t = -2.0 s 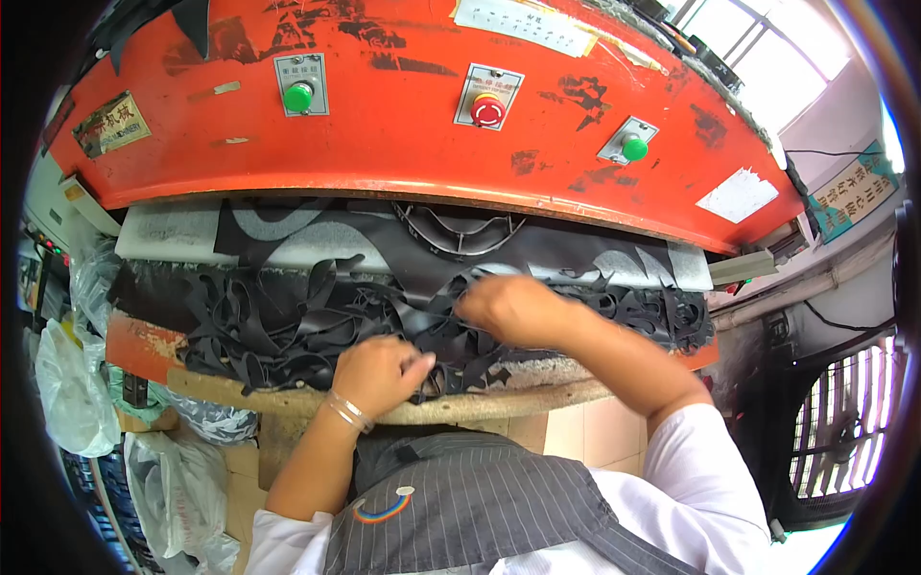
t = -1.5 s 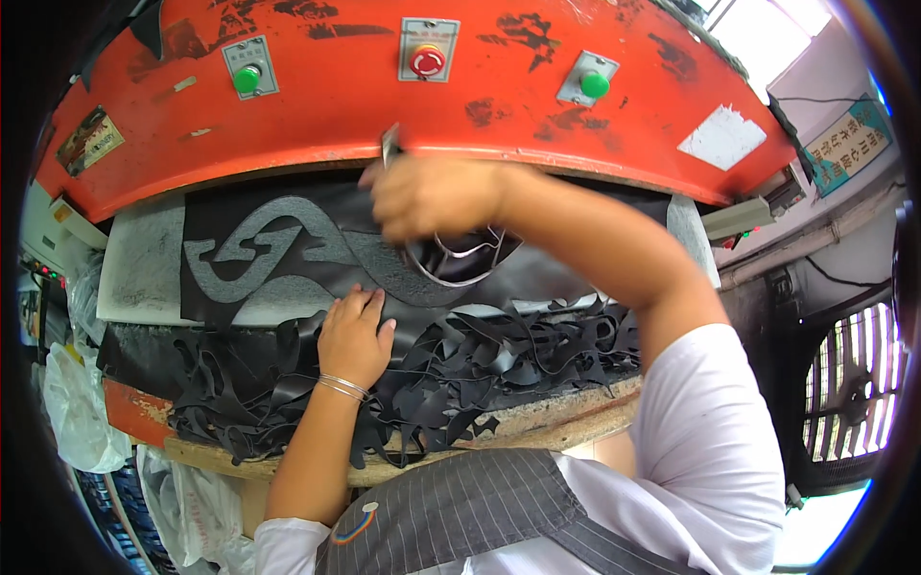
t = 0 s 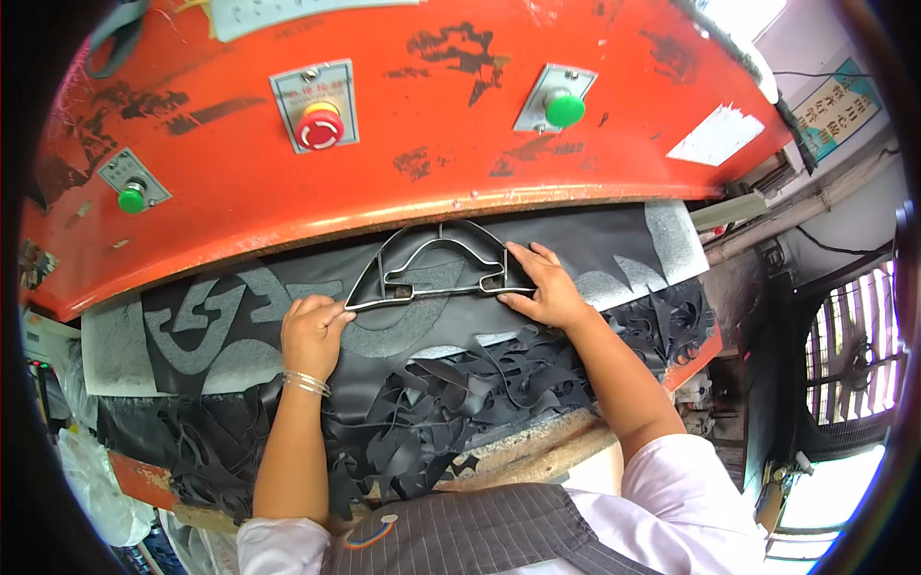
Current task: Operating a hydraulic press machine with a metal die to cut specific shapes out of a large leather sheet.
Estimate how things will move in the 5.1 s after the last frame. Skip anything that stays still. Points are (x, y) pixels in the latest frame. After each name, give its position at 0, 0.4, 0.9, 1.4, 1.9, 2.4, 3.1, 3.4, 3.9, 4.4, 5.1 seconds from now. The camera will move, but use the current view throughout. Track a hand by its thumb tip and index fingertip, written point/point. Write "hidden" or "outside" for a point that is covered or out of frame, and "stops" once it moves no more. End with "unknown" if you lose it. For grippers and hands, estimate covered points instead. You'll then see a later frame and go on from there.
large arch-shaped metal cutting die: (436, 269) (497, 304) (497, 304) (497, 304) (454, 269) (516, 315) (655, 209) (583, 228) (548, 241) stops
sliding press table with white cutting board and wooden handle: (410, 367) (410, 367) (422, 379) (442, 353) (500, 341) stops
left hand: (350, 315)/(345, 306) (165, 338)/(176, 334) (436, 486)/(429, 483) (457, 477)/(444, 477) (397, 249)/(383, 230) (376, 371)/(382, 341) (518, 211)/(490, 178) (626, 354)/(619, 339) (528, 296)/(517, 284) (530, 298)/(522, 293) (122, 310)/(134, 296)
right hand: (505, 302)/(511, 244) (571, 245)/(601, 216) (491, 481)/(499, 444) (510, 480)/(505, 456) (581, 379)/(586, 329) (541, 427)/(501, 383) (676, 203)/(667, 199) (580, 198)/(579, 199) (564, 239)/(564, 200) (578, 287)/(589, 265) (588, 253)/(606, 200)

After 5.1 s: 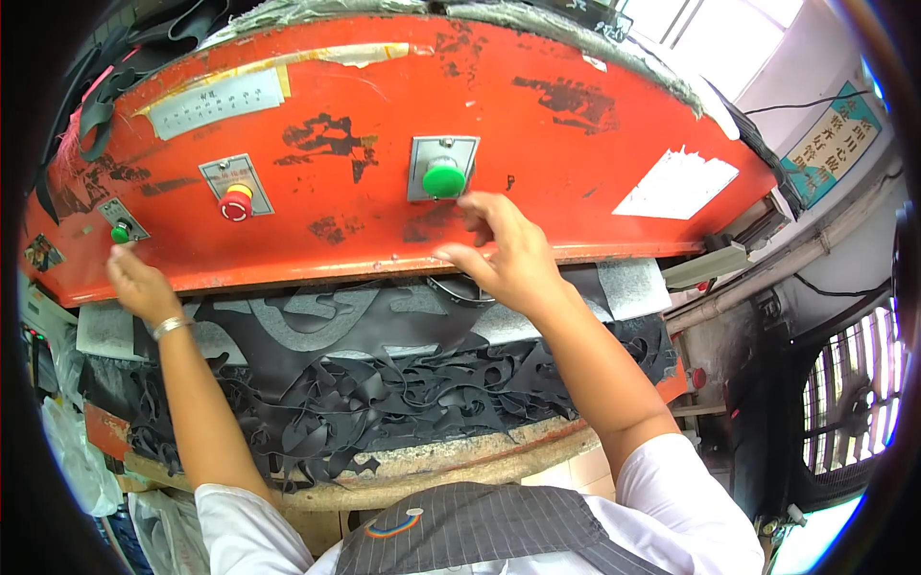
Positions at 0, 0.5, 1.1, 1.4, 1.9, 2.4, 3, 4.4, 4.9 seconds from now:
large arch-shaped metal cutting die: (463, 289) (463, 289) (463, 289) (472, 250) (526, 224) (521, 245) (522, 240) hidden (552, 263)
sliding press table with white cutting board and wooden handle: (389, 374) (390, 366) (441, 334) (477, 338) (477, 338) (477, 338) (477, 338) (426, 328) (445, 367)
left hand: (124, 243)/(134, 241) (367, 429)/(366, 430) (452, 449)/(436, 444) (469, 339)/(461, 315) (468, 305)/(454, 274) (443, 273)/(439, 265) (445, 268)/(441, 263) (458, 420)/(451, 419) (504, 469)/(495, 470)
right hand: (444, 250)/(465, 204) (478, 465)/(476, 436) (506, 413)/(501, 403) (438, 284)/(432, 278) (566, 191)/(566, 188) (567, 264)/(569, 233) (567, 280)/(573, 239) (498, 436)/(497, 410) (552, 284)/(580, 238)

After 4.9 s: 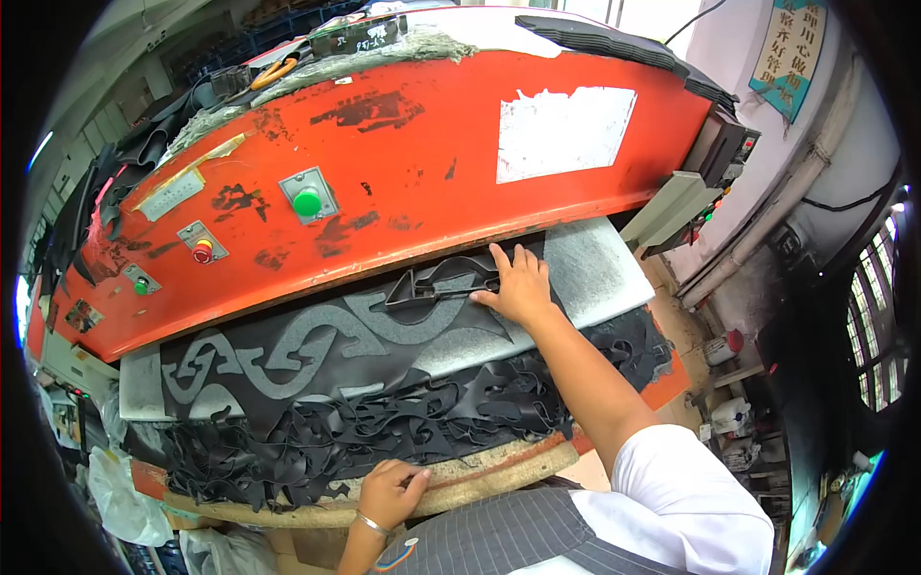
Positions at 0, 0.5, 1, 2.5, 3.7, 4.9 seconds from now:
large arch-shaped metal cutting die: (446, 282) (464, 348) (489, 501) (420, 479) stops
large black leather sheet: (367, 331) (367, 331) (367, 331) (367, 331) (367, 331) (333, 348)
sliding press table with white cutting board and wooden handle: (403, 388) (272, 430) stops
stack of cut black leather pieces: hidden (470, 361) (479, 452) outside hidden hidden
left hand: (426, 476)/(422, 477) (380, 393)/(389, 385) (454, 480)/(477, 482) unknown
right hand: (474, 299)/(494, 248) (510, 345)/(500, 311) (514, 473)/(512, 480) (455, 511)/(465, 472) (266, 56)/(288, 31) (193, 404)/(187, 379)

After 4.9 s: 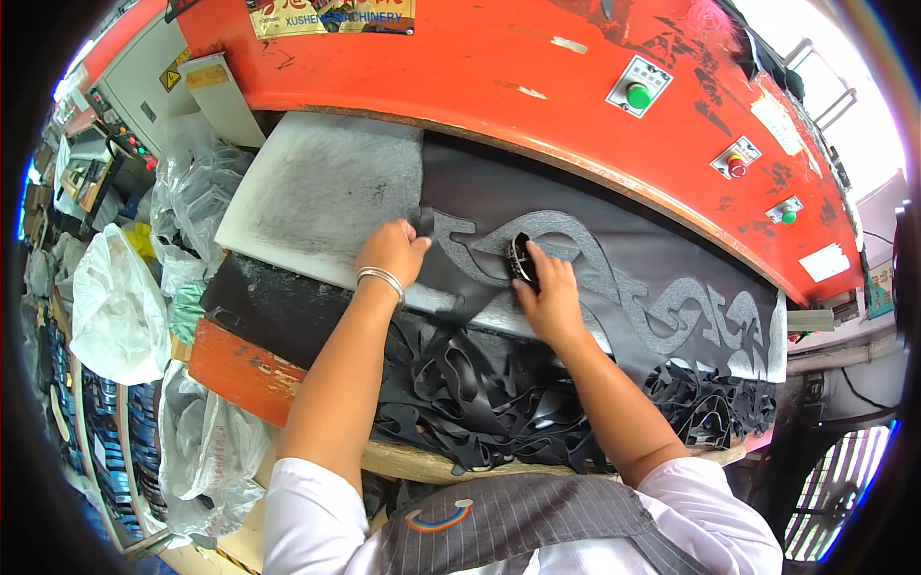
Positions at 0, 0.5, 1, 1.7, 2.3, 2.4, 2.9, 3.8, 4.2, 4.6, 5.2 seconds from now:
small curved metal cutting die: (522, 262) (424, 255) (432, 258) hidden hidden hidden (463, 165) (650, 234) (643, 240) (621, 234) (647, 248)
large black leather sheet: (604, 273) (607, 275) (607, 275) (607, 275) (607, 275) (607, 275) (607, 275) (601, 236) (599, 233) (602, 238) (636, 288)
sliding press table with white cutting board and wooden handle: (504, 331) (504, 331) (504, 331) (504, 331) (509, 331) (515, 319) (517, 322) (524, 323) stops
left hand: (427, 247)/(408, 244) (392, 256)/(388, 214) (390, 252)/(414, 215) (690, 186)/(672, 190) (454, 420)/(434, 427) (450, 406)/(431, 415) (493, 295)/(489, 262) (554, 223)/(538, 217) (562, 233)/(544, 225) (563, 210)/(547, 210) (613, 181)/(596, 186)
right hand: (515, 283)/(532, 244) (437, 288)/(442, 247) (436, 294)/(442, 255) (828, 253)/(833, 264) (706, 280)/(691, 260) (495, 317)/(486, 294) (416, 200)/(440, 189) (642, 254)/(635, 227) (623, 260)/(632, 246) (600, 264)/(614, 236) (760, 247)/(781, 239)

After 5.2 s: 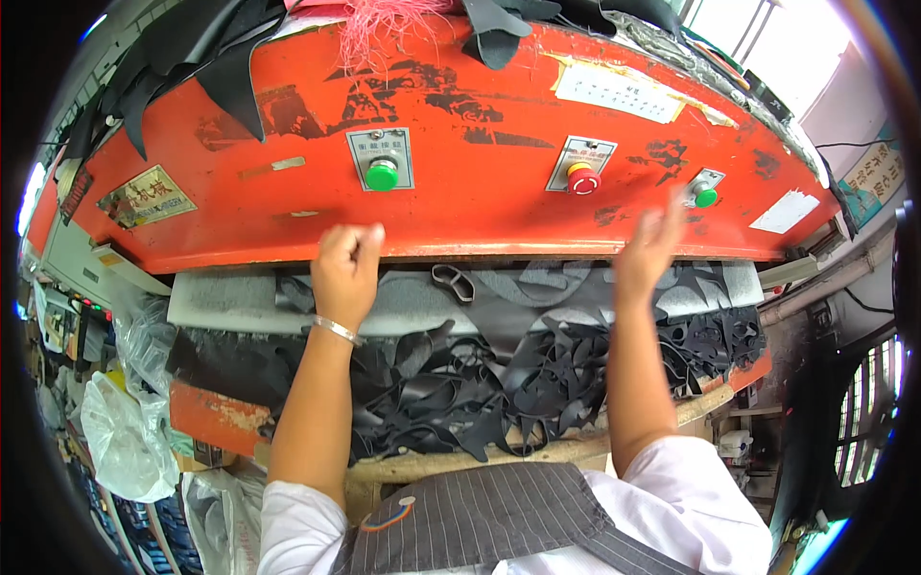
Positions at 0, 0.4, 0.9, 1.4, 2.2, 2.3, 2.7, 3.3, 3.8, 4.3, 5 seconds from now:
small curved metal cutting die: (453, 283) (447, 282) (440, 281) (434, 281) (487, 280) (483, 275) (498, 293) (493, 296) hidden hidden (522, 306)
large black leather sheet: (504, 290) (504, 290) (504, 290) (494, 269) (497, 262) (498, 280) stops
left hand: (377, 233)/(367, 243) (425, 371)/(402, 386) (459, 464)/(453, 464) (399, 272)/(381, 266) (434, 267)/(417, 245) (466, 313)/(457, 290) (477, 342)/(476, 324) (464, 330)/(457, 318) (438, 345)/(418, 363) (484, 471)/(473, 469) (491, 361)/(483, 339)
right hand: (636, 216)/(671, 191) (611, 344)/(630, 313) (506, 475)/(493, 455) (431, 293)/(452, 282) (486, 295)/(496, 258) (491, 294)/(491, 260) (513, 304)/(495, 275) (536, 288)/(544, 243) (687, 287)/(715, 264) (522, 482)/(519, 458) (520, 316)/(518, 291)

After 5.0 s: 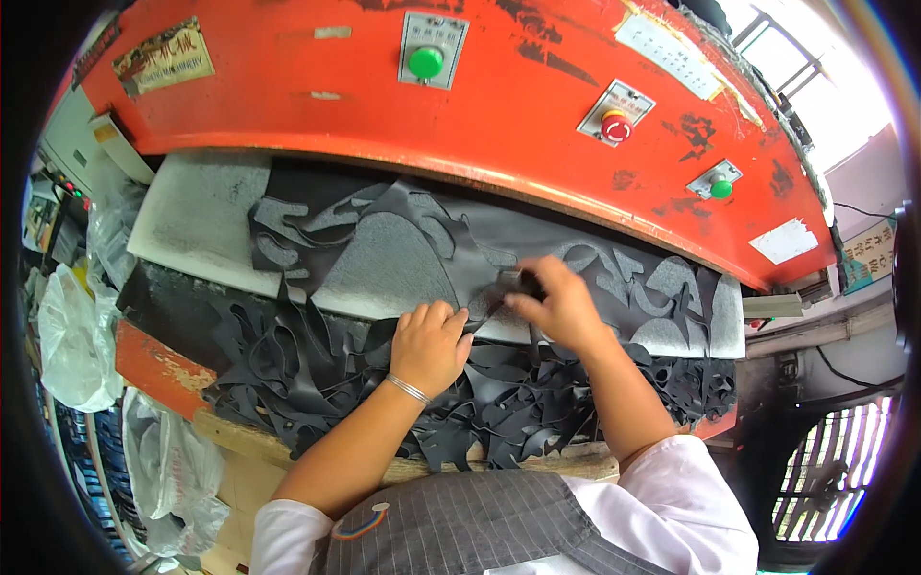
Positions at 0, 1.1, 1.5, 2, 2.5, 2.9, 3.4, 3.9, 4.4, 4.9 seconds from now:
small curved metal cutting die: (518, 285) (470, 271) (470, 271) (469, 249) (468, 226) (592, 255) (587, 277) (620, 285) stops
sliding press table with white cutting board and wooden handle: (432, 338) (432, 338) (432, 338) (453, 344) (509, 327) (529, 342) (529, 342) (529, 342) (521, 363) (532, 340)
left hand: (468, 342)/(465, 315) (453, 305)/(443, 282) (417, 169)/(385, 191) (422, 470)/(409, 470) (418, 457)/(408, 461) (443, 400)/(441, 399) (559, 288)/(555, 274) (483, 151)/(461, 160) (571, 462)/(559, 459) (569, 453)/(560, 450)
right hand: (514, 295)/(517, 267) (549, 259)/(591, 211) (747, 239)/(774, 241) (437, 455)/(442, 430) (443, 242)/(474, 235) (586, 275)/(585, 247) (588, 300)/(596, 264) (718, 232)/(726, 226) (609, 468)/(613, 442) (599, 466)/(599, 446)

